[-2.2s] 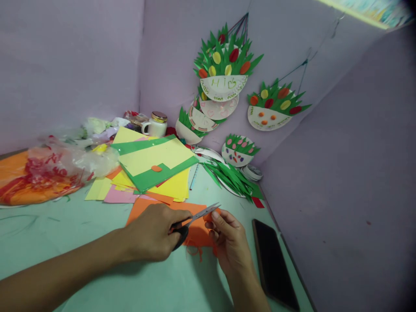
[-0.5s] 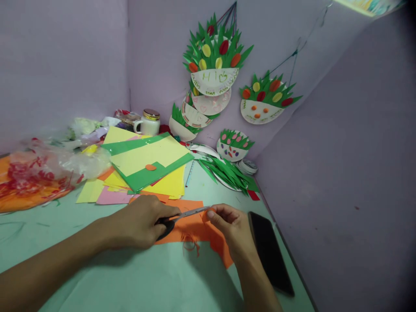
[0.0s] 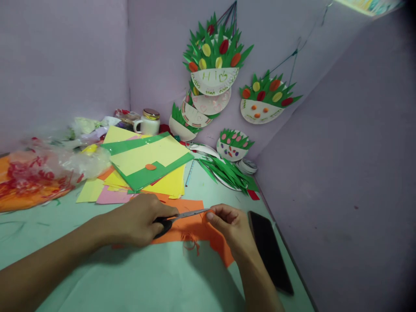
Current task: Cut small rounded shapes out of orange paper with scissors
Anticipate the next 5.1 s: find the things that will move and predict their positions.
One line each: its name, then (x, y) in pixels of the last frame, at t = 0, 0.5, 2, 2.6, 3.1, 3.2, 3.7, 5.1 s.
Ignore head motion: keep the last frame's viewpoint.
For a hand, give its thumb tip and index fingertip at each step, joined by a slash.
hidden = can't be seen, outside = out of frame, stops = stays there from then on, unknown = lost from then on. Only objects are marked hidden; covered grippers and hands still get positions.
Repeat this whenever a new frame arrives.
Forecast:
black-handled scissors: (174, 219) (178, 204) (184, 217) (182, 217) (181, 217) (180, 214) (181, 212) (186, 220)
orange paper strip with rounded end: (216, 237) (215, 237) (210, 208) (208, 208) (208, 207) (210, 206) (215, 211) (212, 208)
left hand: (157, 225)/(158, 231) (182, 217)/(182, 209) (173, 230)/(187, 225) (173, 230)/(178, 230) (173, 227)/(176, 232) (174, 222)/(177, 227) (177, 223)/(187, 210) (176, 232)/(184, 230)
right hand: (205, 212)/(207, 216) (206, 210)/(207, 211) (204, 207)/(203, 208) (202, 207)/(201, 209) (203, 207)/(203, 210) (204, 206)/(204, 210) (204, 208)/(208, 211) (207, 206)/(208, 211)

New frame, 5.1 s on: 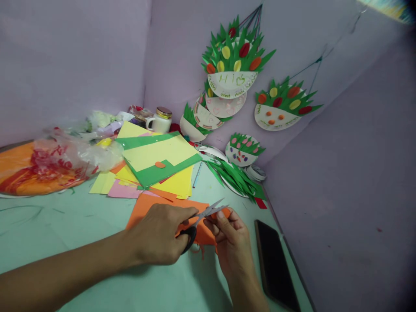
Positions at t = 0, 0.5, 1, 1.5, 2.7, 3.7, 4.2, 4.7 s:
black-handled scissors: (196, 223) (196, 222) (195, 222) (194, 221) (191, 219) stops
orange paper strip with rounded end: (224, 213) (224, 213) (225, 213) (225, 213) (225, 241) (229, 242) stops
left hand: (186, 234)/(193, 232) (184, 232)/(194, 231) (182, 232)/(194, 229) (181, 231)/(197, 223) (177, 227)/(183, 232) (177, 227)/(181, 233) (175, 229)/(178, 231) (173, 228)/(177, 231)

